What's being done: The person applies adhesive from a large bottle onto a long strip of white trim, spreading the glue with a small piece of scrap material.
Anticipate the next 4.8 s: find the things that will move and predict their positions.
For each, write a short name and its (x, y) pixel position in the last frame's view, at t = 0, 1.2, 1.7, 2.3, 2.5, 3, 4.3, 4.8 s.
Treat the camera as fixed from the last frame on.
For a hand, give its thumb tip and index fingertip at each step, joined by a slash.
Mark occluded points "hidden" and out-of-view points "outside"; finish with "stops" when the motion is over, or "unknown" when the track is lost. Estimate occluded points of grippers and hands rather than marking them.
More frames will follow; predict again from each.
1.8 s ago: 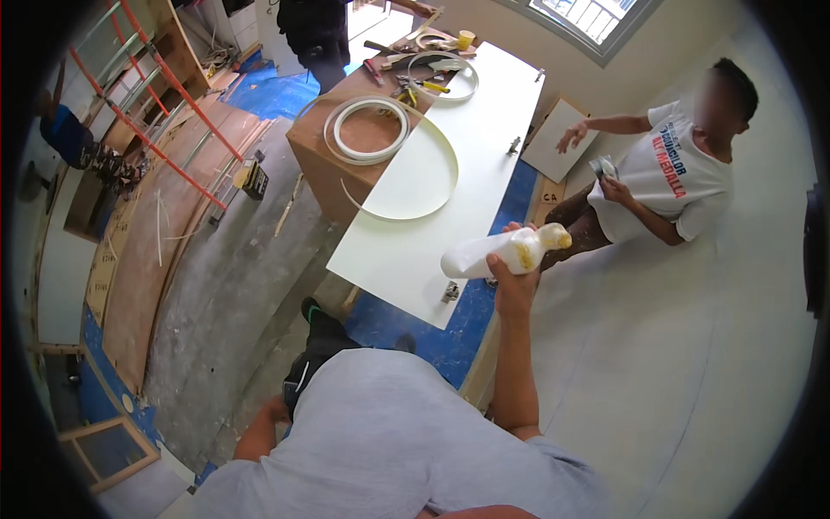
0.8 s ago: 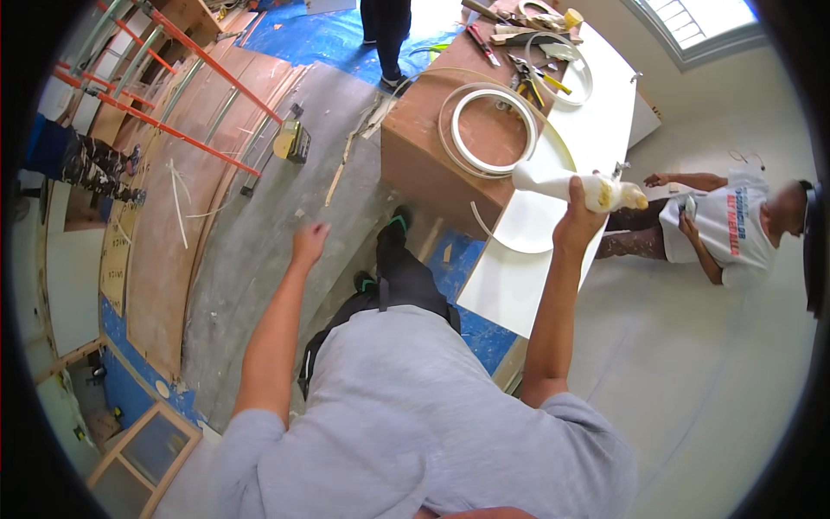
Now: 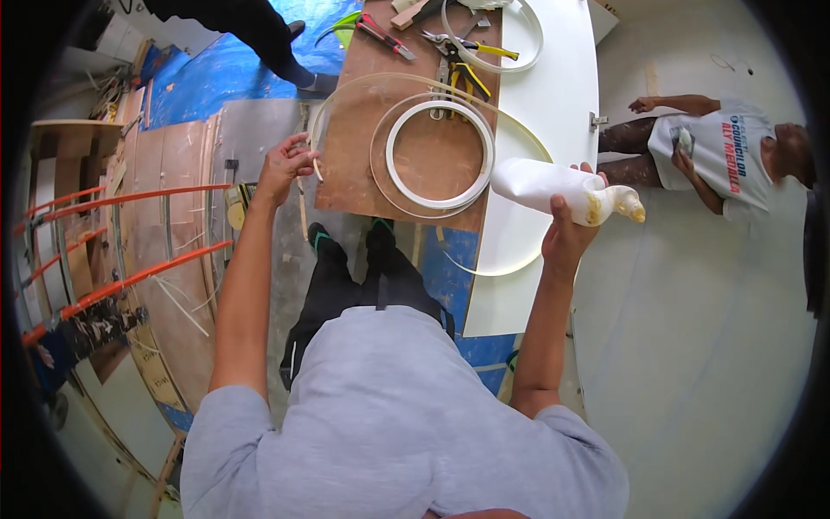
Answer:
white plastic glue bottle with bent neck: (560, 192) (377, 32) (376, 40) stops
curled strip of white edge trim: (494, 32) (494, 32) (494, 32) (496, 30) (531, 20) (743, 171) (454, 472) (443, 451)
left hand: (313, 154)/(308, 138) (262, 291)/(257, 290) (247, 266)/(244, 263) (255, 300)/(253, 300) (258, 286)/(257, 286) (280, 228)/(278, 236) (460, 438)/(459, 443) (440, 441)/(438, 429)
right hand: (554, 197)/(600, 174) (346, 61)/(399, 11) (372, 70)/(408, 22) (482, 63)/(484, 56) (536, 28)/(545, 16) unknown

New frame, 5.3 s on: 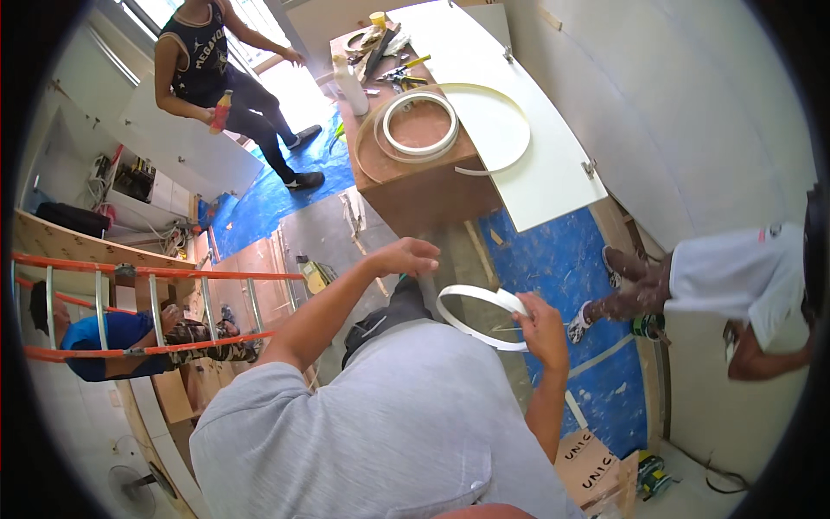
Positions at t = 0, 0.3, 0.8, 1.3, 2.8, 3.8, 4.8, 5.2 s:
white plastic glue bottle with bent neck: (351, 88) (351, 88) (357, 89) (373, 82) (613, 362) (652, 341) (651, 331) (656, 345)
curled strip of white edge trim: (484, 314) (480, 283) (522, 271) (525, 286) (622, 403) (657, 394) (665, 385) (664, 382)
left hand: (435, 263)/(437, 255) (369, 159)/(376, 170) (342, 114)/(372, 85) (358, 87)/(372, 78) (599, 365)/(615, 339) (637, 346)/(657, 317) (628, 347)/(651, 323) (635, 358)/(661, 328)
right hand: (519, 313)/(520, 296) (544, 331)/(548, 312) (606, 326)/(614, 325) (611, 359)/(592, 365) (599, 406)/(603, 388) (632, 406)/(640, 387) (643, 395)/(647, 375) (647, 387)/(649, 369)

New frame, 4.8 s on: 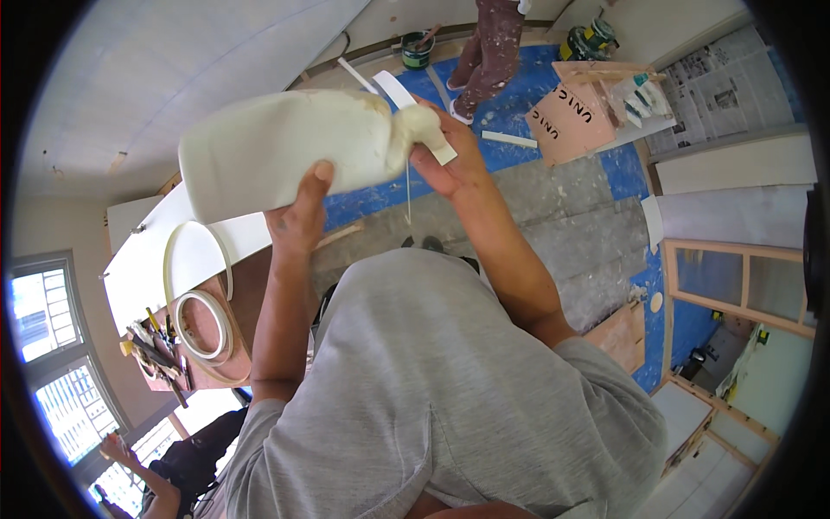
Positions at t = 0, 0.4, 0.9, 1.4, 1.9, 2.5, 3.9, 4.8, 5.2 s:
white plastic glue bottle with bent neck: (298, 149) (306, 147) (297, 145) (299, 145) (291, 142) (285, 133) (311, 134) (299, 135) (297, 151)
left hand: (331, 168)/(306, 133) (335, 165)/(306, 124) (324, 163)/(296, 122) (323, 153)/(296, 117) (316, 147)/(288, 117) (318, 144)/(298, 117) (345, 138)/(315, 108) (335, 152)/(309, 122) (329, 159)/(299, 127)
right hand: (430, 105)/(406, 99) (423, 97)/(402, 94) (431, 99)/(409, 92) (422, 89)/(402, 85) (418, 88)/(394, 82) (415, 92)/(392, 85) (415, 99)/(398, 92) (429, 100)/(408, 93) (432, 97)/(409, 93)

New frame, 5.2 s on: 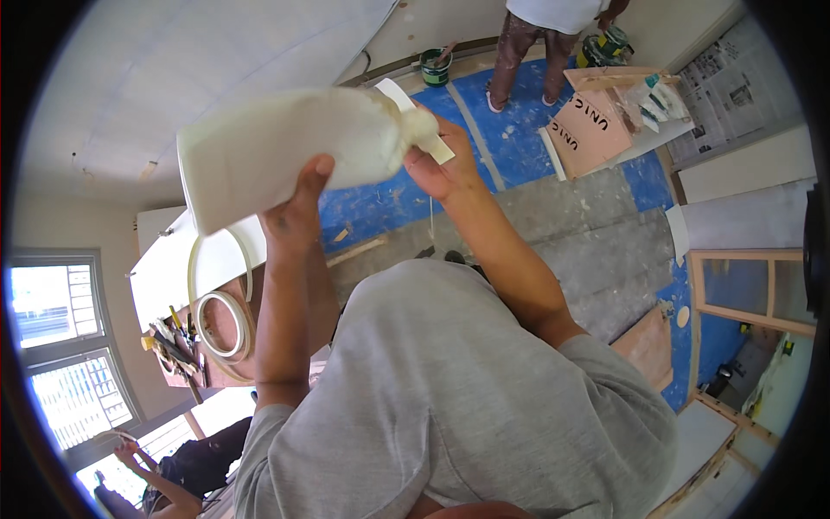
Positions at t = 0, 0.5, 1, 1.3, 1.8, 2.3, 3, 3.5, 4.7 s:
curled strip of white edge trim: (397, 95) (400, 95) (401, 95) (406, 98) (402, 95) (403, 88) (400, 95) (412, 126) (437, 141)
left hand: (322, 157)/(297, 131) (324, 169)/(296, 133) (337, 162)/(318, 141) (313, 170)/(295, 147) (331, 167)/(315, 144) (333, 148)/(319, 132) (316, 151)/(290, 133) (305, 146)/(283, 130) (303, 150)/(286, 135)

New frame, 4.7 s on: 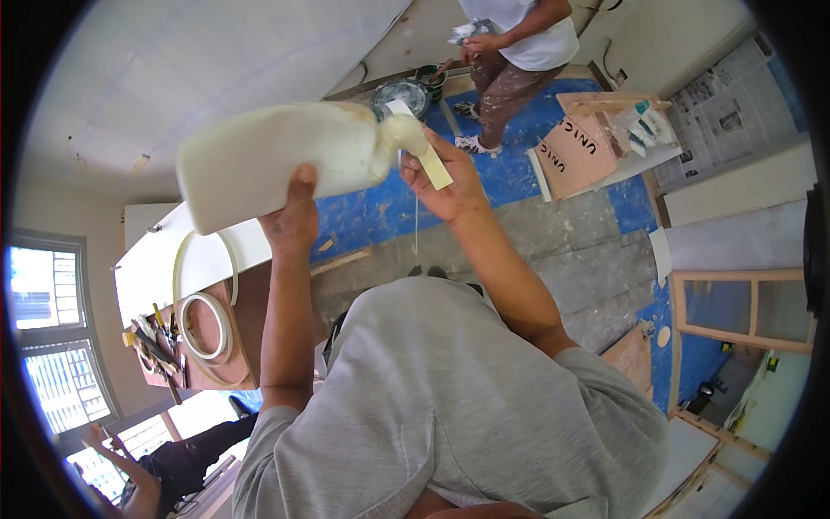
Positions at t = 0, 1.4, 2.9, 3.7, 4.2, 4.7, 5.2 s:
white plastic glue bottle with bent neck: (285, 161) (314, 152) (314, 136) (292, 137) (281, 147) stops
curled strip of white edge trim: (429, 161) (436, 155) (431, 145) (414, 131) (411, 136) (413, 147) (415, 144)
left hand: (302, 163)/(286, 146) (336, 146)/(321, 133) (339, 143)/(326, 132) (314, 140)/(299, 130) (303, 146)/(284, 135) (304, 148)/(286, 138) (308, 137)/(294, 130)
right hand: (430, 129)/(412, 126) (435, 124)/(410, 120) (433, 113)/(408, 118) (427, 119)/(412, 123) (424, 124)/(403, 126) (421, 128)/(396, 127) (422, 124)/(394, 126)

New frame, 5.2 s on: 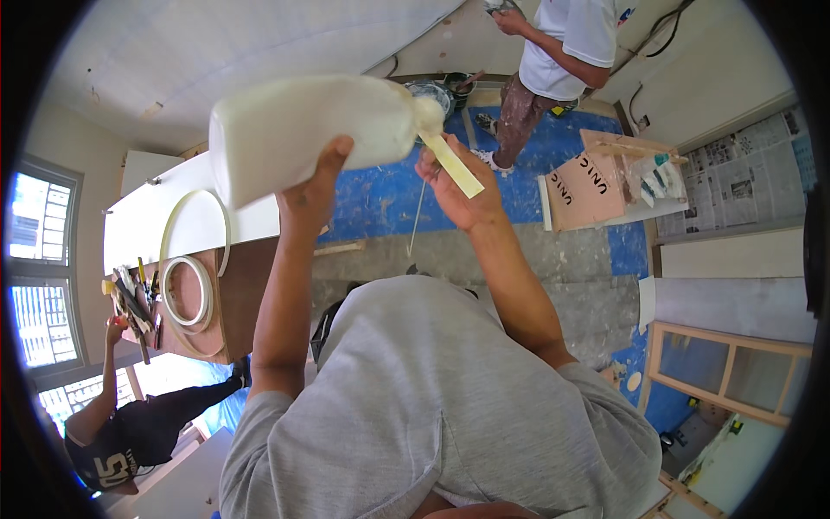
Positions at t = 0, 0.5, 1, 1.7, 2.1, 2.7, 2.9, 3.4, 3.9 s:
white plastic glue bottle with bent neck: (315, 132) (326, 140) (340, 140) (333, 101) (322, 97) (276, 62) (273, 62) (297, 49) (334, 39)
curled strip of white edge trim: (445, 156) (452, 157) (457, 161) (456, 125) (449, 129) (407, 85) (399, 80) (421, 81) (444, 81)
left hand: (343, 126)/(329, 116) (354, 140)/(340, 126) (367, 134)/(347, 119) (360, 112)/(339, 93) (343, 95)/(328, 82) (293, 66)/(285, 57) (289, 62)/(278, 57) (311, 51)/(301, 47) (350, 41)/(339, 38)
right hand: (457, 137)/(427, 132) (457, 131)/(435, 131) (455, 125)/(432, 120) (480, 128)/(446, 119) (460, 114)/(430, 107) (431, 88)/(401, 81) (426, 85)/(397, 80) (451, 90)/(418, 89) (471, 88)/(440, 88)

